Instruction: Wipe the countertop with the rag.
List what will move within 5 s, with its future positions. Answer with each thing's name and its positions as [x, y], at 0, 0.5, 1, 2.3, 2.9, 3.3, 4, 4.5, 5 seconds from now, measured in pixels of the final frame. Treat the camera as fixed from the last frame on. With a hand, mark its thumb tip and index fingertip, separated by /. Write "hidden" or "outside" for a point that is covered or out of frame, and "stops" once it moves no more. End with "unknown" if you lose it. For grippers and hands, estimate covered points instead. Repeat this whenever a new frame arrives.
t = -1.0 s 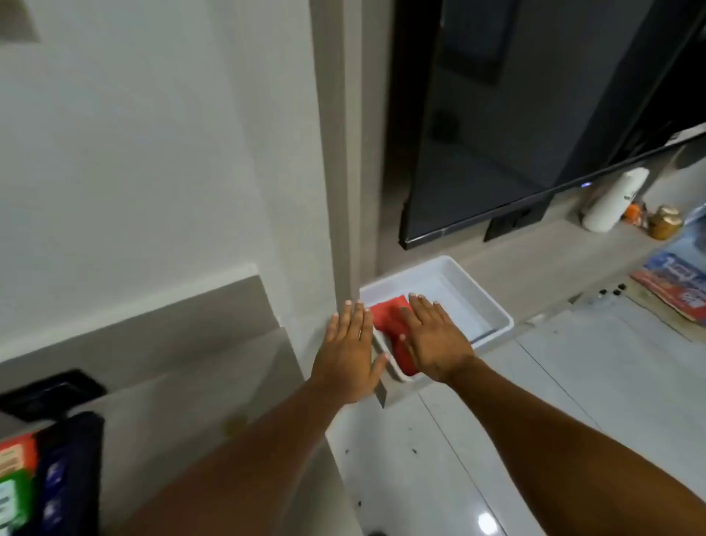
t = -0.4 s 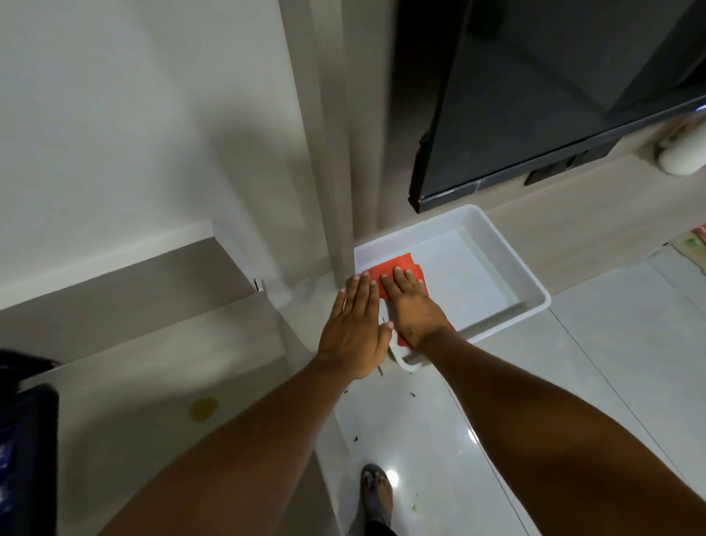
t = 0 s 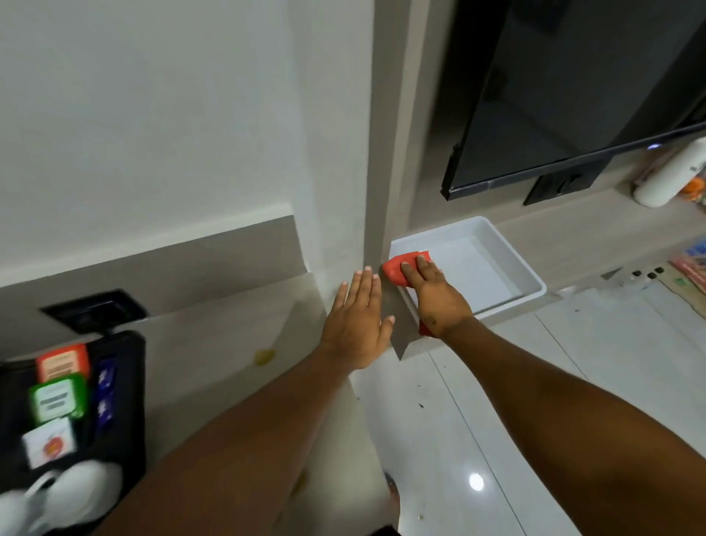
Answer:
red rag: [413, 279] [322, 445] [321, 491] [287, 344] [258, 332] [234, 386] [270, 375] [280, 419] [259, 465]
left hand: [389, 316]/[374, 275] [233, 522]/[210, 460] outside/[165, 510] outside/[184, 482] outside/[184, 483] outside/[184, 482] outside/[183, 485] outside/[168, 511] outside/[164, 516]
right hand: [406, 306]/[406, 261] [308, 439]/[319, 406] [289, 504]/[320, 447] [267, 354]/[267, 326] [244, 343]/[239, 325] [229, 401]/[212, 388] [261, 389]/[248, 370] [271, 435]/[255, 407] [248, 487]/[234, 454]

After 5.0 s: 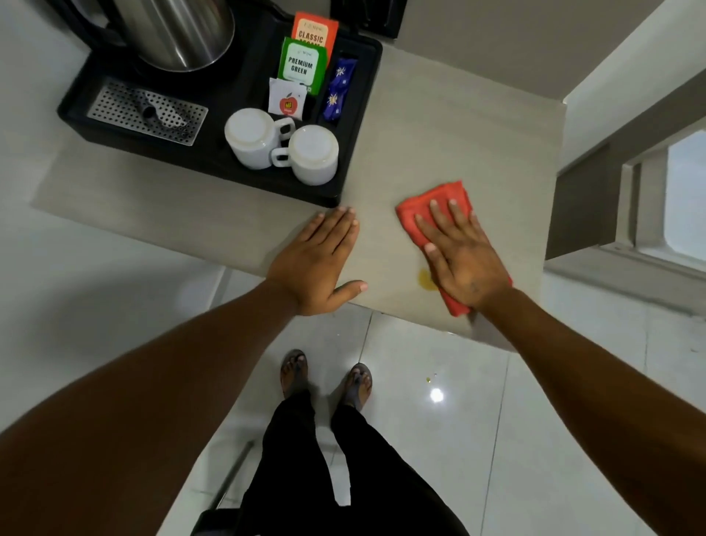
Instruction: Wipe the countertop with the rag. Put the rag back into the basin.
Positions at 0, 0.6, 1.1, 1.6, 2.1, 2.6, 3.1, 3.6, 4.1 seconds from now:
red rag: [443, 236] [439, 277] [418, 259] [455, 238] [533, 256] [426, 271] [499, 227] [498, 187] outside
left hand: [362, 280]/[351, 220] [361, 283]/[352, 221] [361, 282]/[353, 222] [359, 283]/[350, 224] [358, 284]/[349, 226] [359, 280]/[351, 225] [397, 261]/[388, 204] [429, 228]/[417, 174] [644, 193]/[654, 135]
right hand: [430, 245]/[423, 215] [418, 281]/[420, 247] [388, 254]/[407, 222] [429, 230]/[447, 202] [533, 250]/[551, 230] [401, 277]/[414, 243] [473, 209]/[500, 192] [483, 189]/[487, 159] [690, 190]/outside

